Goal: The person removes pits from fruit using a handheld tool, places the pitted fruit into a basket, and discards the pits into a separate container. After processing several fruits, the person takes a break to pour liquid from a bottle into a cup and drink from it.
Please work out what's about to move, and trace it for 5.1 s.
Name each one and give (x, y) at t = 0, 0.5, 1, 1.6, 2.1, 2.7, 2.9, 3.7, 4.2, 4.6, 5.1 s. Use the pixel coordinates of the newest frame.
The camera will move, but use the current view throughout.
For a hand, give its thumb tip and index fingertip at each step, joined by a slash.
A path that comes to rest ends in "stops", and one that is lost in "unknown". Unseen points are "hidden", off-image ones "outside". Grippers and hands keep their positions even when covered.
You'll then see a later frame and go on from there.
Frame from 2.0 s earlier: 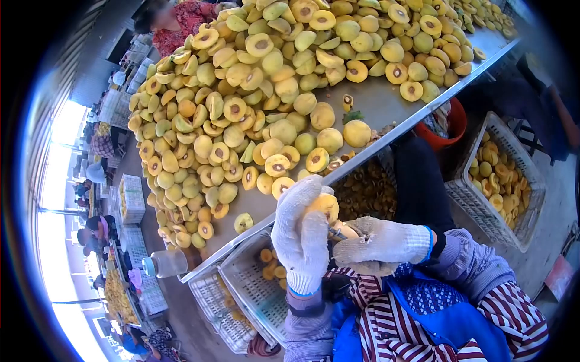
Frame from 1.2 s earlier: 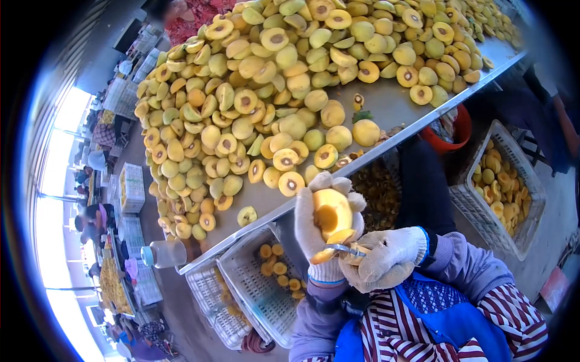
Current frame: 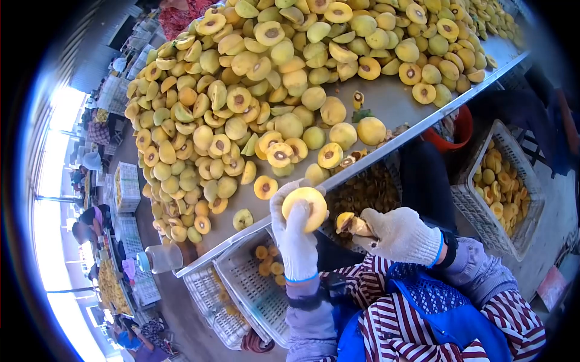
pitting tool with metal loop and wooden handle: (359, 226) (356, 236) (355, 229) (358, 235) (363, 242) (358, 235) (360, 228) (358, 228) (371, 248) (364, 242) (362, 208)
yellow peach half: (304, 209) (326, 210) (326, 218) (338, 217) (354, 222) hidden hidden hidden hidden hidden hidden
yellow peach half: (266, 187) (266, 187) (266, 187) (266, 187) (266, 187) (260, 186) (272, 175) (341, 216) (370, 231) hidden hidden
yellow peach half: (280, 155) (280, 155) (280, 155) (280, 155) (280, 155) (280, 155) (280, 155) (280, 155) (280, 155) (280, 155) (296, 164)
left hand: (307, 201)/(294, 186) (336, 204)/(316, 189) (296, 213)/(314, 191) (321, 226)/(322, 193) (322, 208)/(352, 191) (261, 190)/(241, 189) (280, 176)/(268, 169) (308, 215)/(324, 189) (337, 216)/(364, 200) (272, 221)/(258, 212) (297, 161)/(286, 153)
right hand: (357, 239)/(373, 227) (356, 243)/(370, 232) (353, 245)/(365, 233) (353, 256)/(345, 242) (364, 269)/(359, 278) (357, 250)/(364, 246) (357, 244)/(362, 234) (353, 243)/(366, 231) (372, 275)/(373, 281) (363, 262)/(365, 261) (358, 230)/(354, 219)

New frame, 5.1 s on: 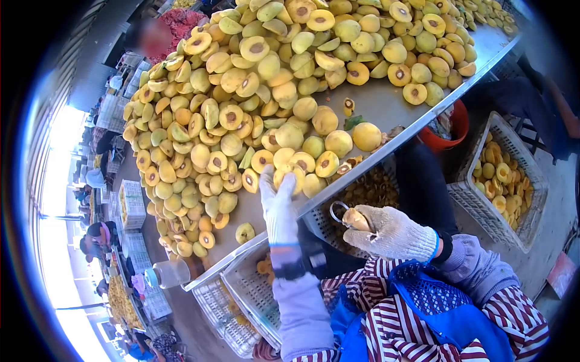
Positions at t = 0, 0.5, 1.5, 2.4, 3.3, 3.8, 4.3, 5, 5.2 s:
pitting tool with metal loop and wooden handle: (353, 219) (352, 219) (375, 244) (362, 250) (348, 229) (362, 220) (357, 231) (367, 233) (374, 227)
yellow peach half: (289, 178) (324, 216) (360, 224) hidden hidden hidden hidden hidden hidden
greenish-yellow peach half: (284, 187) (284, 187) (284, 187) (284, 187) (327, 219) (335, 215) (327, 220) (348, 223) (356, 221)
left hand: (290, 175)/(279, 167) (291, 213)/(306, 184) (349, 223)/(349, 199) (281, 222)/(266, 212) (296, 220)/(313, 190) (315, 214)/(311, 177) (298, 220)/(309, 194) (349, 247)/(332, 204) (351, 222)/(344, 186)
right hand: (350, 241)/(346, 231) (347, 236)/(357, 220) (372, 271)/(381, 277) (362, 273)/(369, 271) (344, 245)/(345, 227) (353, 240)/(346, 226) (353, 250)/(365, 235) (358, 253)/(354, 253) (360, 246)/(363, 251)

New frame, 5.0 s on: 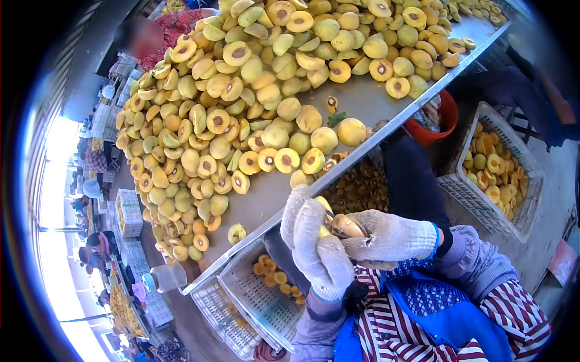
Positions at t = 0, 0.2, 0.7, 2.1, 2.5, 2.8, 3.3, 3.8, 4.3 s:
pitting tool with metal loop and wooden handle: (344, 225) (351, 219) (348, 218) (336, 255) (347, 223) (323, 213) (318, 221) (335, 236) (345, 236)
yellow peach half: (267, 159) (267, 159) (267, 159) (267, 159) (271, 160) (275, 187) (287, 214) (311, 219) (342, 214)
left hand: (322, 238)/(304, 197) (323, 215)/(315, 180) (308, 214)/(307, 180) (254, 233)/(240, 224) (275, 165)/(258, 156) (257, 179)/(262, 166) (249, 215)/(278, 184) (292, 221)/(301, 189) (337, 207)/(342, 188)
right hand: (335, 246)/(334, 246) (337, 239)/(343, 244) (338, 235)/(336, 233) (336, 279)/(338, 274) (337, 245)/(344, 246) (312, 234)/(320, 231) (312, 241)/(321, 228) (327, 263)/(336, 268) (346, 259)/(356, 272)

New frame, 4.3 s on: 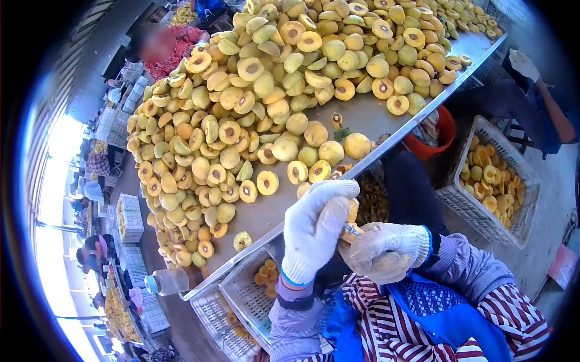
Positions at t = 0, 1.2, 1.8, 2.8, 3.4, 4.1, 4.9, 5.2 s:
pitting tool with metal loop and wooden handle: (352, 233) (352, 226) (337, 225) (339, 231) (339, 235) (338, 261) (349, 222) (344, 203)
yellow peach half: (267, 183) (280, 192) (292, 204) (317, 214) (329, 208) (303, 223) hidden hidden
left hand: (345, 206)/(349, 190) (287, 192)/(271, 181) (281, 203)/(283, 189) (300, 220)/(303, 198) (304, 216)/(328, 190) (282, 218)/(308, 197) (310, 168)/(291, 163) (288, 170)/(296, 162)
right hand: (353, 252)/(361, 266) (349, 243)/(356, 246) (335, 240)/(342, 227) (333, 252)/(333, 246) (344, 250)/(352, 265) (333, 270)/(335, 279) (342, 241)/(356, 239) (336, 219)/(334, 217)

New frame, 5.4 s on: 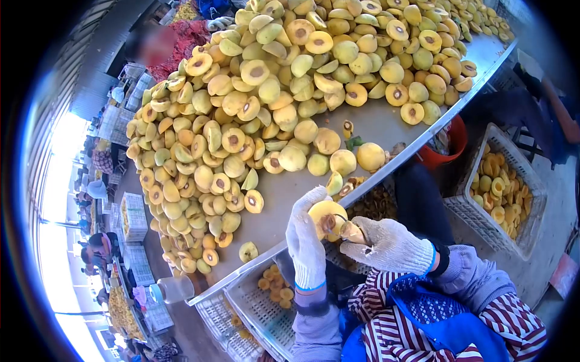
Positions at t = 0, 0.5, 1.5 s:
pitting tool with metal loop and wooden handle: (351, 232) (353, 246) (356, 247)
yellow peach half: (327, 220) (335, 237) (333, 237)
left hand: (296, 214)/(315, 192) (314, 227)/(330, 202) (303, 246)/(312, 211)
right hand: (345, 249)/(349, 237) (346, 264)/(344, 254) (352, 264)/(357, 245)

